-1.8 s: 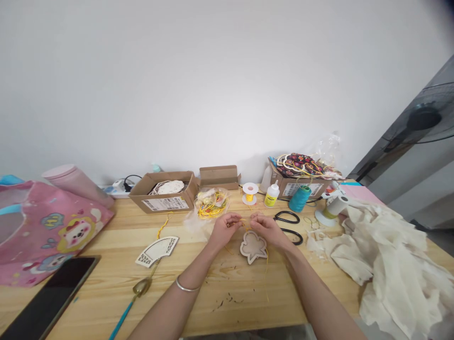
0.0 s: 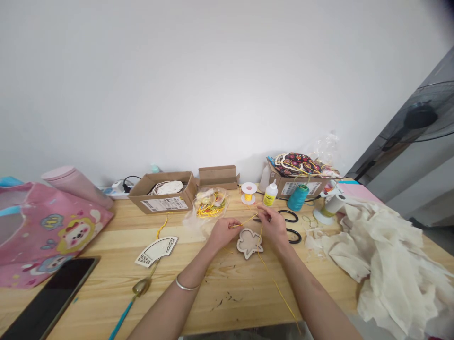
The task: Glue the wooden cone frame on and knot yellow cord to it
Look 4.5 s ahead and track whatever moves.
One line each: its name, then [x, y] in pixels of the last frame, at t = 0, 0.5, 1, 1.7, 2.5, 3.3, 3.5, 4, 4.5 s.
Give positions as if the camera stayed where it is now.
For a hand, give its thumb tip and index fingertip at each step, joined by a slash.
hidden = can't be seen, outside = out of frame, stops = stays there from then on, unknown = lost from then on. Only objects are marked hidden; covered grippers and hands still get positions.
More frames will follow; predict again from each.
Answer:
right hand: [260, 213]/[256, 206] [243, 228]/[239, 223] [247, 222]/[245, 225] [249, 220]/[247, 223] [248, 222]/[246, 224] [249, 219]/[247, 222] [248, 220]/[246, 223] [249, 219]/[248, 222] [245, 222]/[244, 222]

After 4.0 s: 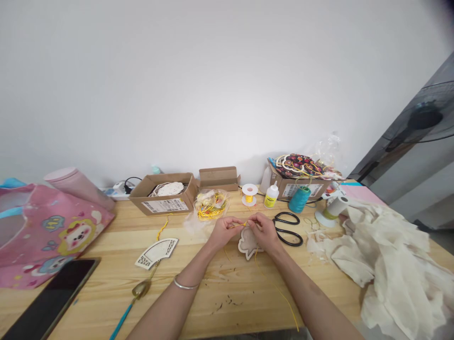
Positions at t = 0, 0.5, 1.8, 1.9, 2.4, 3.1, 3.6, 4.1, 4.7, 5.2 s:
right hand: [250, 220]/[249, 223] [246, 224]/[245, 224] [248, 223]/[246, 224] [248, 222]/[246, 224] [247, 223]/[246, 225] [248, 224]/[248, 226] [248, 224]/[247, 228] [248, 223]/[247, 226] [252, 226]/[253, 230] [245, 230]/[244, 227]

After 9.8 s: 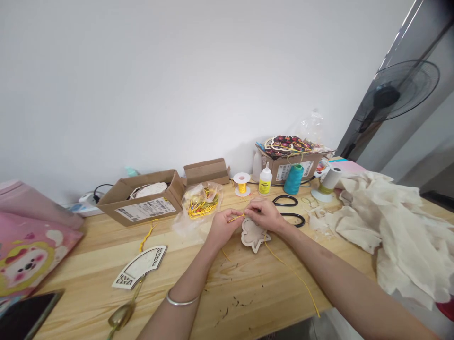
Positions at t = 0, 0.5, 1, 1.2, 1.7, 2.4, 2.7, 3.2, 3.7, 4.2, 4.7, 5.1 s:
right hand: [245, 211]/[246, 215] [246, 212]/[247, 215] [247, 212]/[248, 215] [247, 212]/[249, 216] [254, 205]/[248, 213] [246, 217]/[238, 211] [245, 217]/[244, 216] [243, 216]/[243, 216] [244, 215]/[239, 215] [243, 215]/[239, 214] [242, 214]/[238, 214] [246, 214]/[247, 213]

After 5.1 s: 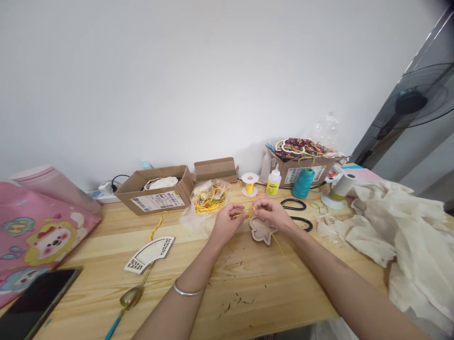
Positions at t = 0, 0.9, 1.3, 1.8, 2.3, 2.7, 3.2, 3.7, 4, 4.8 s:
left hand: [247, 215]/[244, 209] [246, 215]/[246, 210] [246, 216]/[248, 212] [246, 213]/[248, 215] [247, 218]/[246, 217] stops

